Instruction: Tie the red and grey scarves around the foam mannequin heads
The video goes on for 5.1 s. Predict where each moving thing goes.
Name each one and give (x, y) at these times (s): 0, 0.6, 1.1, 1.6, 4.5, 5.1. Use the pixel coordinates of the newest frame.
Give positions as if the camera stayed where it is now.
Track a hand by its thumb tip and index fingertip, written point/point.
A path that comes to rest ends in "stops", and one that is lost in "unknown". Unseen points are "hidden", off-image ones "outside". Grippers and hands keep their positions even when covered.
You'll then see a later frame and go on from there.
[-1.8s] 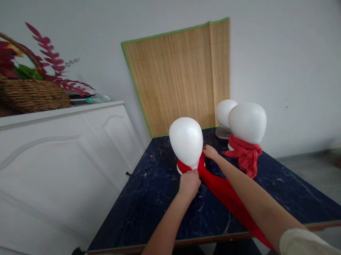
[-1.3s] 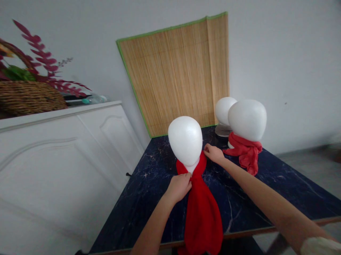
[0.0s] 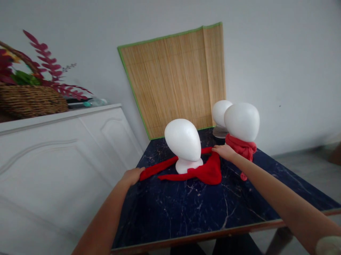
white foam mannequin head: (184, 143) (179, 146) (136, 141) stops
deep red scarf: (209, 171) (160, 193) stops
coral red scarf: (242, 149) (242, 149) (242, 149) (242, 149) (239, 154) (237, 155)
left hand: (143, 175)/(146, 174) (189, 167)/(176, 159) (142, 151)/(135, 148) (145, 158)/(135, 154) unknown
right hand: (218, 152)/(213, 153) (194, 166)/(187, 163) (194, 180)/(187, 176) (182, 185)/(176, 180) (242, 145)/(247, 137) (241, 140)/(244, 138)

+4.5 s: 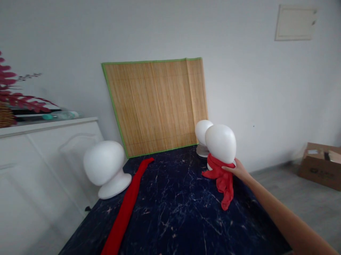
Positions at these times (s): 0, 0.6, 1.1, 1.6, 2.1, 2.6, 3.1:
white foam mannequin head: (221, 145) (221, 144) (205, 155) (177, 173) (179, 176) stops
coral red scarf: (222, 175) (221, 176) (201, 201) (185, 226) (187, 210) (177, 210) (154, 200)
right hand: (223, 167)/(228, 157) (223, 162)/(226, 159) (206, 184)/(211, 174) (188, 210)/(193, 190) (191, 196)/(193, 204) (200, 188)/(201, 190) (205, 177)/(205, 177)

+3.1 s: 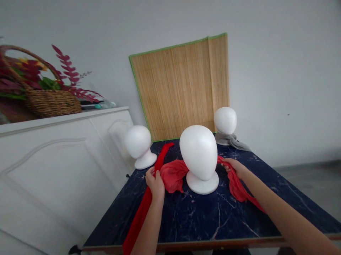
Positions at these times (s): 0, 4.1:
coral red scarf: (175, 174) (153, 176)
right hand: (221, 161)/(222, 161) (189, 163)/(191, 157)

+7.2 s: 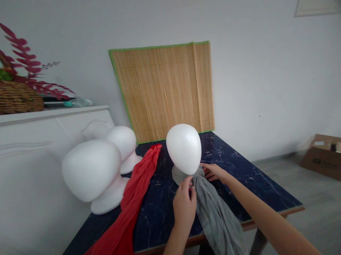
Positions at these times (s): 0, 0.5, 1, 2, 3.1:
white foam mannequin head: (184, 150) (184, 150) (184, 150) (184, 150) (18, 197)
grey scarf: (209, 202) (211, 203) (191, 201) (202, 179) (202, 177)
left hand: (191, 189)/(192, 178) (202, 184)/(198, 182) (174, 185)/(171, 191) (149, 168)/(151, 165) (106, 226)/(91, 218)

